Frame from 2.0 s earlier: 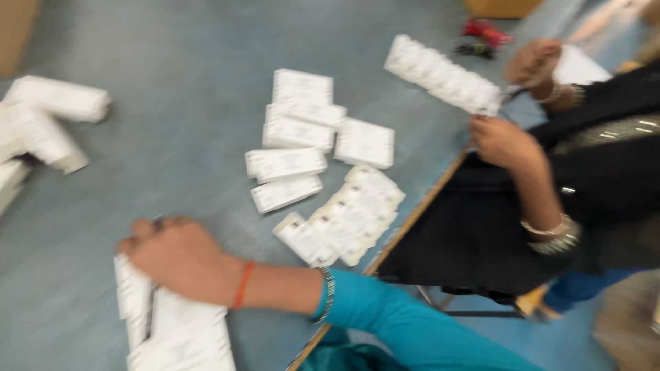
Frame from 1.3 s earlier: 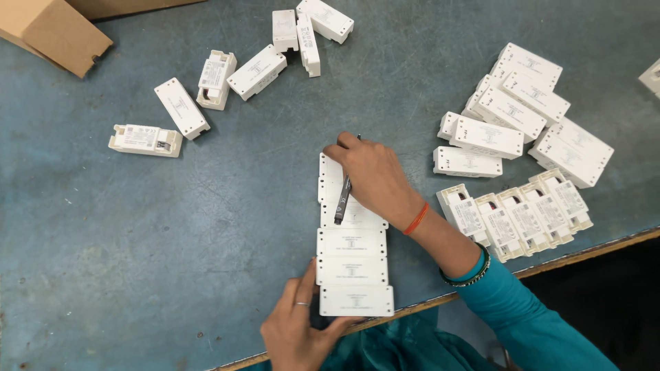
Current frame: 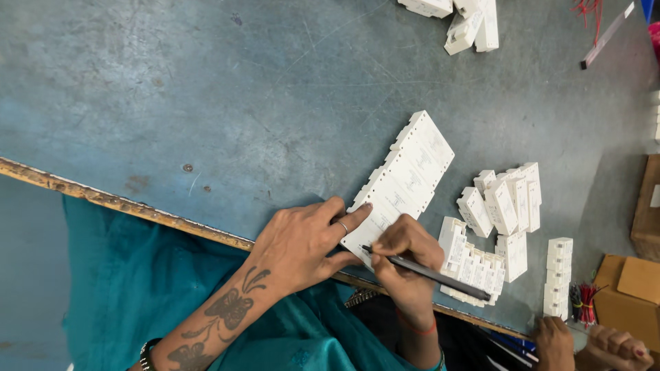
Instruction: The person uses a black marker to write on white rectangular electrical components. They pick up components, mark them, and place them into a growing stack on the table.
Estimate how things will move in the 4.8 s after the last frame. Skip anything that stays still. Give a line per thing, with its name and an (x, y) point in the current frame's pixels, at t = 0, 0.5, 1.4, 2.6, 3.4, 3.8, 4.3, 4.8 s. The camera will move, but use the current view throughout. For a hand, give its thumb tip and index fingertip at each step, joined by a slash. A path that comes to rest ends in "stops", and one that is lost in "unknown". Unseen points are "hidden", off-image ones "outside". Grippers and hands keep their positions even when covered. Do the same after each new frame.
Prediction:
black marker pen: (428, 273) (414, 265) (411, 264) (413, 255) (413, 254) (417, 253) (431, 229) (420, 233)
row of white rectangular electrical components: (400, 185) (397, 177) (393, 176) (393, 173) (393, 175) (396, 177) (391, 187) (390, 183)
left hand: (353, 266)/(367, 207) (346, 259)/(363, 205) (346, 257)/(361, 203) (345, 256)/(362, 202) (347, 258)/(362, 202) (349, 257)/(363, 203) (355, 195)/(338, 195) (356, 200)/(335, 199)
right hand: (375, 254)/(385, 257) (363, 248)/(372, 251) (359, 246)/(368, 249) (361, 242)/(371, 244) (363, 239)/(373, 241) (367, 240)/(375, 241) (377, 217)/(385, 219) (369, 217)/(379, 221)

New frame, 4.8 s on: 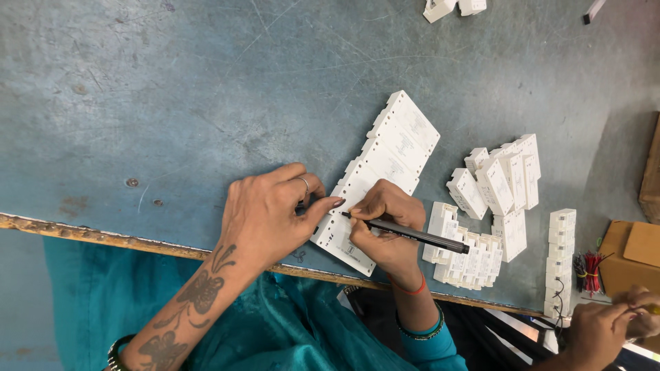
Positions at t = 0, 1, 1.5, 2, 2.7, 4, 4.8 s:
black marker pen: (408, 233) (409, 231) (411, 229) (412, 228) (421, 206) stops
left hand: (339, 201)/(317, 201) (339, 204)/(316, 203) (340, 203)/(317, 201) (340, 203)/(317, 201) (352, 178)/(330, 180) stops
right hand: (354, 218)/(364, 221) (360, 215)/(369, 220) (362, 212)/(374, 220) (363, 211)/(374, 219) (374, 193)/(376, 195) (371, 194)/(377, 199) (374, 191)/(382, 197)

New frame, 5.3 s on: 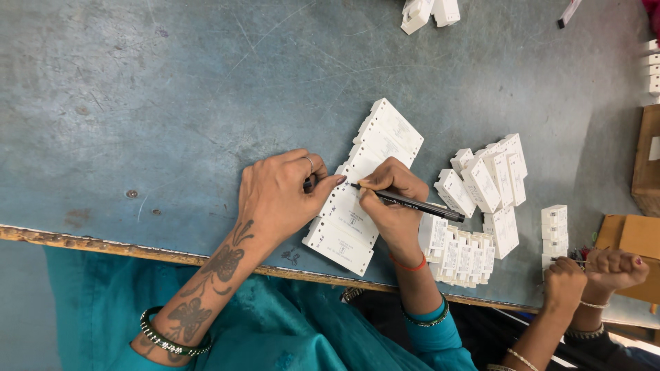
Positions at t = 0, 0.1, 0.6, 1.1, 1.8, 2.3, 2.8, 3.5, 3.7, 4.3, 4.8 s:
black marker pen: (406, 202) (407, 201) (415, 180) (411, 183) (409, 185) (411, 182) (411, 182) (425, 178) (436, 166) (436, 157) (479, 166)
left hand: (341, 178)/(320, 183) (339, 177)/(319, 182) (349, 154)/(331, 155) (348, 156)/(329, 159) (349, 157)/(329, 159) (349, 158)/(328, 160) (350, 157)/(330, 159) (350, 150)/(333, 153) (355, 129)/(340, 131) (367, 125)/(348, 128) (363, 126)/(347, 132)
right hand: (364, 189)/(369, 192) (366, 189)/(370, 192) (370, 168)/(372, 169) (367, 171)/(374, 174) (367, 170)/(377, 176) (371, 167)/(376, 172) (372, 166)/(376, 171) (386, 162)/(389, 167) (399, 147)/(402, 145) (403, 135)/(402, 139) (455, 139)/(455, 142)

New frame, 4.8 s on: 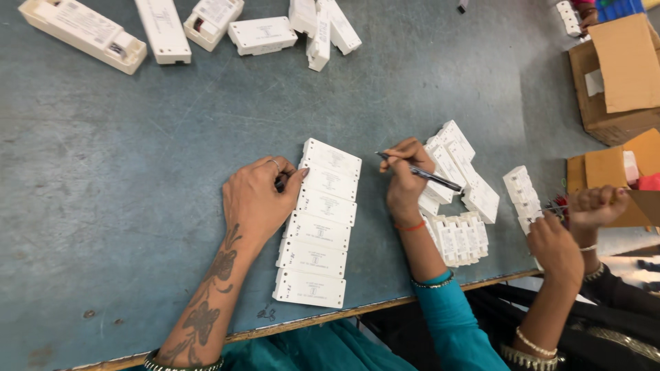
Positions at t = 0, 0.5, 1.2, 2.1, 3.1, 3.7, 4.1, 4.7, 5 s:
black marker pen: (421, 172) (370, 168) (362, 177) (362, 177) (362, 174) (376, 161) (362, 160) stops
left hand: (304, 172)/(292, 180) (304, 171)/(292, 177) (305, 170)/(291, 177) (303, 171)/(290, 178) (304, 170)/(290, 177) (302, 158)/(290, 166) stops
right hand: (393, 154)/(394, 158) (334, 169)/(335, 172) (325, 179)/(327, 180) (326, 179)/(329, 180) (327, 174)/(329, 177) (340, 159)/(340, 161) (328, 159)/(329, 161) stops

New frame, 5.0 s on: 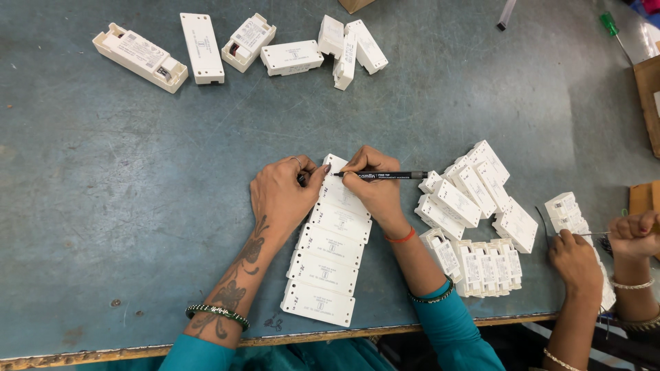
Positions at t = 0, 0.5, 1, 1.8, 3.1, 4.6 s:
black marker pen: (382, 175) (382, 173) (381, 174) (387, 172) (391, 271) (504, 270)
row of white rectangular electrical components: (332, 238) (331, 239) (332, 239) (331, 240) (311, 277) (424, 254)
left hand: (326, 168)/(313, 178) (325, 169)/(313, 179) (325, 169)/(312, 179) (325, 168)/(312, 175) (299, 331)/(286, 305) (399, 299)/(379, 262)
right hand: (347, 174)/(348, 176) (348, 171)/(347, 173) (348, 172)/(348, 173) (355, 168)/(355, 171) (401, 249)/(400, 221) (520, 252)/(527, 237)

